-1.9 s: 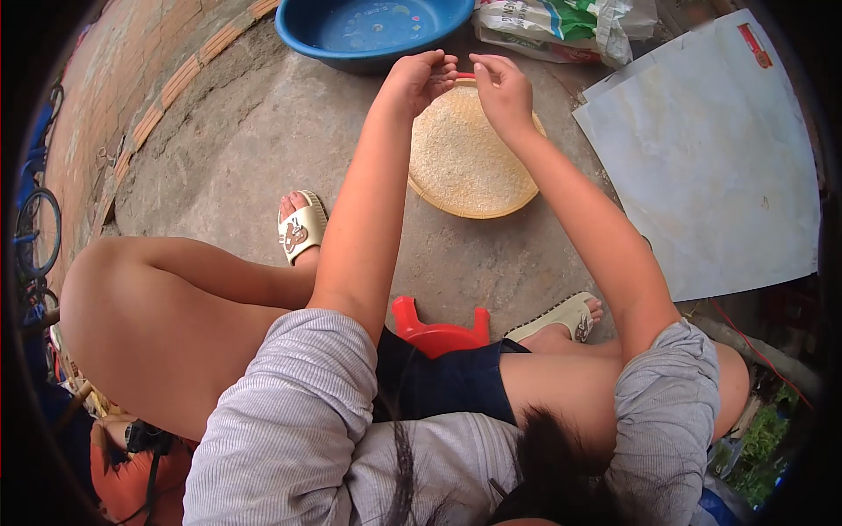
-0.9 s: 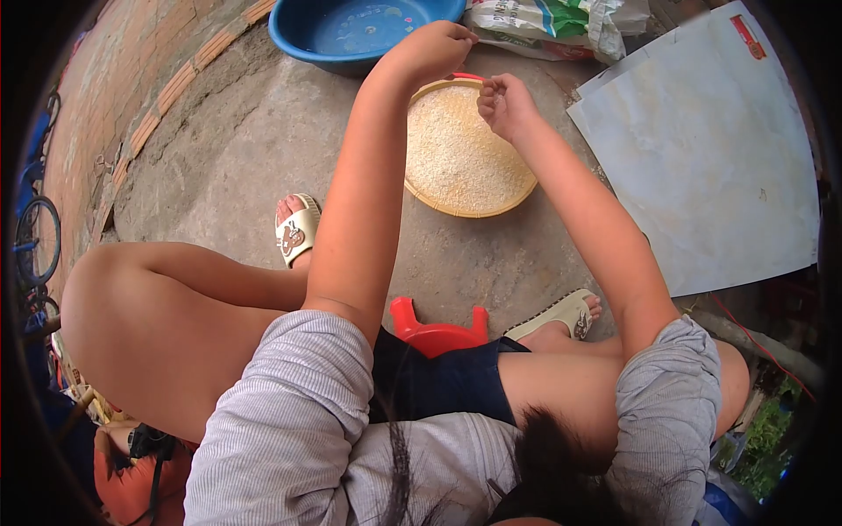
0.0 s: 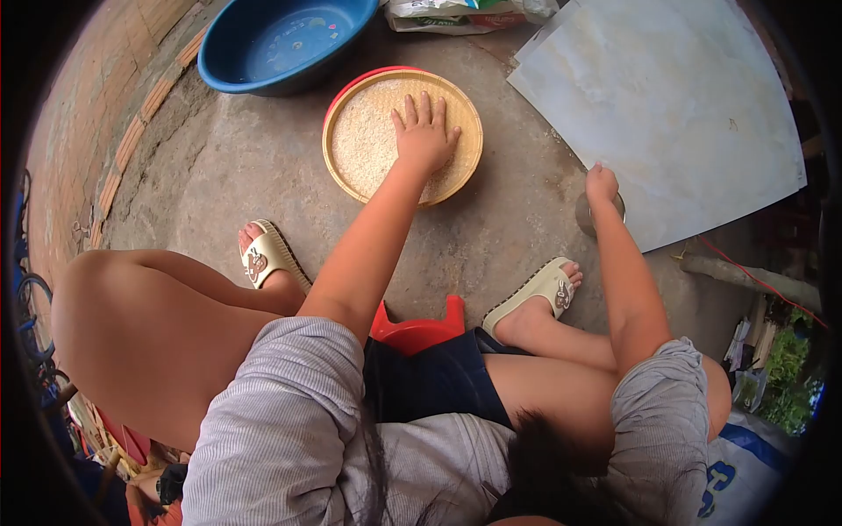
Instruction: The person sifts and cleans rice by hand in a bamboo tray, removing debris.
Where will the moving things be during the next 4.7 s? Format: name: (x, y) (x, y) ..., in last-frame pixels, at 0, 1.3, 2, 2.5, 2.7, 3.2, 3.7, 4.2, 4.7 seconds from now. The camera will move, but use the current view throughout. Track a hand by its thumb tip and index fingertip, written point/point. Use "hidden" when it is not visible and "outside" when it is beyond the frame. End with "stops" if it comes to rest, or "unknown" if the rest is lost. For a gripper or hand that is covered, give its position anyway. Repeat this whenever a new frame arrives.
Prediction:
round bamboo tray: (403, 138) (407, 142) outside outside outside outside outside outside (686, 48)
left hand: (456, 129)/(440, 98) (318, 116)/(310, 121) outside outside outside outside outside outside outside
right hand: (595, 160)/(592, 176) (486, 114)/(491, 123) outside outside outside outside outside outside outside/(689, 4)

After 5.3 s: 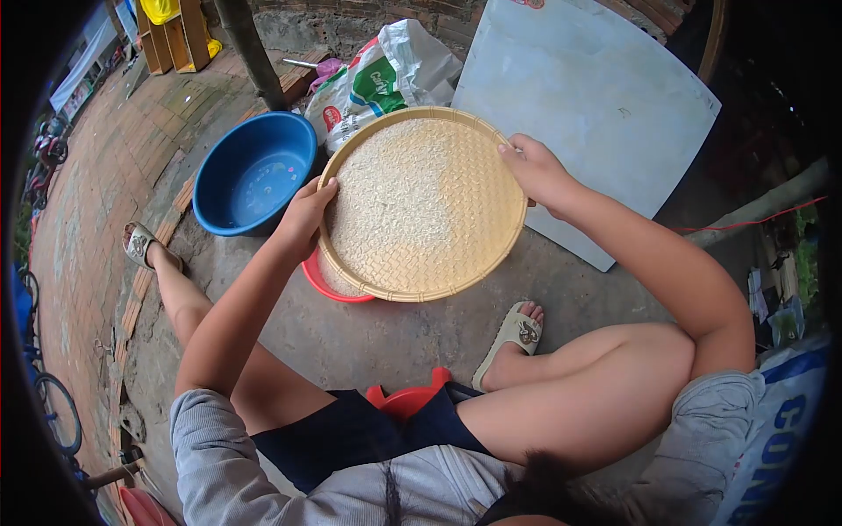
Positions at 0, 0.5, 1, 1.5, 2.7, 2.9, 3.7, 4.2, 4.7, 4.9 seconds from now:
round bamboo tray: (422, 204) (445, 183) (457, 187) (450, 207) (431, 191) (448, 198) (455, 193) (460, 197) (438, 199) (440, 197)
left hand: (338, 181)/(349, 180) (369, 168)/(375, 171) (387, 170)/(392, 172) (381, 191)/(386, 193) (363, 169)/(369, 176) (377, 171)/(384, 180) (389, 166)/(394, 169) (393, 172)/(398, 176) (373, 175)/(379, 179) (374, 175)/(379, 178)
right hand: (505, 146)/(502, 162) (505, 136)/(502, 148) (503, 144)/(511, 153) (494, 166)/(501, 173) (495, 157)/(495, 164) (503, 167)/(504, 173) (509, 166)/(508, 169) (515, 168)/(514, 175) (497, 171)/(496, 178) (499, 168)/(498, 175)

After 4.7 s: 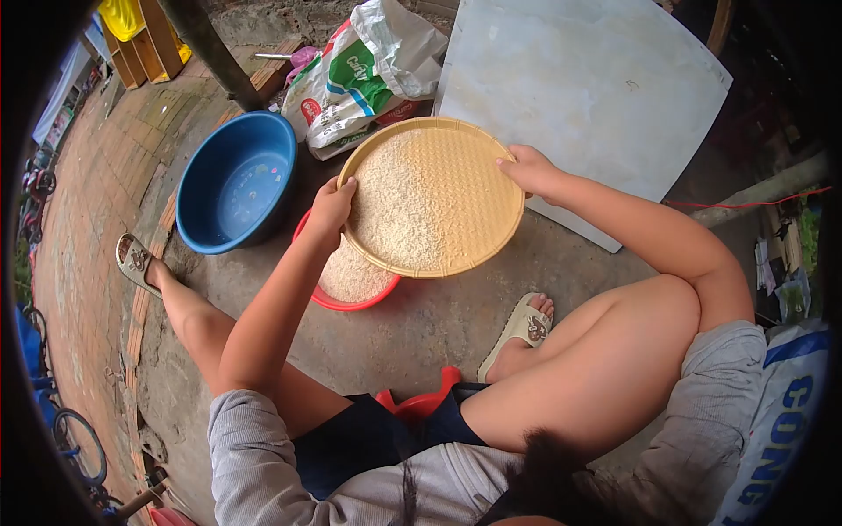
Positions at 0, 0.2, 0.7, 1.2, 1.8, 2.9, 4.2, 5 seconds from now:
round bamboo tray: (432, 197) (434, 195) (439, 199) (401, 209) (355, 222) (342, 249) (344, 247) (289, 234)
left hand: (356, 178)/(363, 181) (356, 178)/(363, 181) (353, 185)/(359, 186) (322, 191)/(333, 194) (281, 220)/(288, 221) (318, 243)/(303, 225) (299, 233)/(281, 233) (230, 235)/(238, 235)
right hand: (496, 160)/(495, 168) (499, 157)/(497, 164) (499, 155)/(498, 164) (476, 166)/(481, 163) (418, 175)/(421, 174) (387, 211)/(387, 196) (466, 202)/(476, 208) (389, 189)/(396, 189)

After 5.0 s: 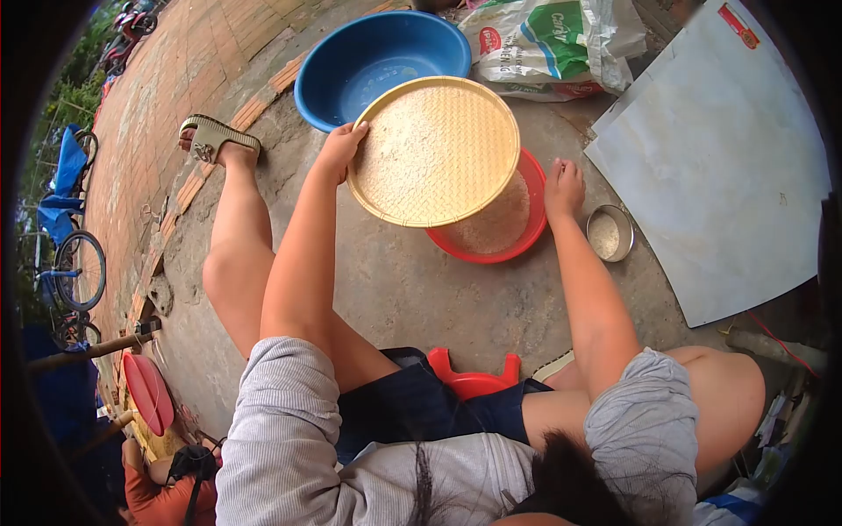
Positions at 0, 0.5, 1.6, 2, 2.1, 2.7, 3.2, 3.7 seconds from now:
round bamboo tray: (433, 151) (328, 71) (433, 95) (474, 191) (481, 189) (486, 186) (480, 190) (399, 199)
red plastic basin of rice: (487, 206) (487, 206) (497, 209) (578, 278) (578, 278) (578, 278) (482, 270) hidden
small metal cup: (609, 233) (609, 233) (609, 233) (609, 233) (607, 232) (523, 158) (496, 175) (496, 175)
left hand: (364, 121)/(372, 126) (301, 80)/(290, 84) (357, 73)/(366, 74) (419, 167)/(421, 167) (423, 172)/(419, 169) (433, 179)/(433, 178) (429, 180)/(431, 176) (326, 173)/(323, 165)
right hand: (558, 161)/(559, 164) (537, 175)/(542, 181) (543, 182)/(545, 187) (637, 211)/(646, 214) (628, 233)/(635, 234) (556, 168)/(552, 165) (552, 187)/(547, 186) (464, 182)/(465, 181)

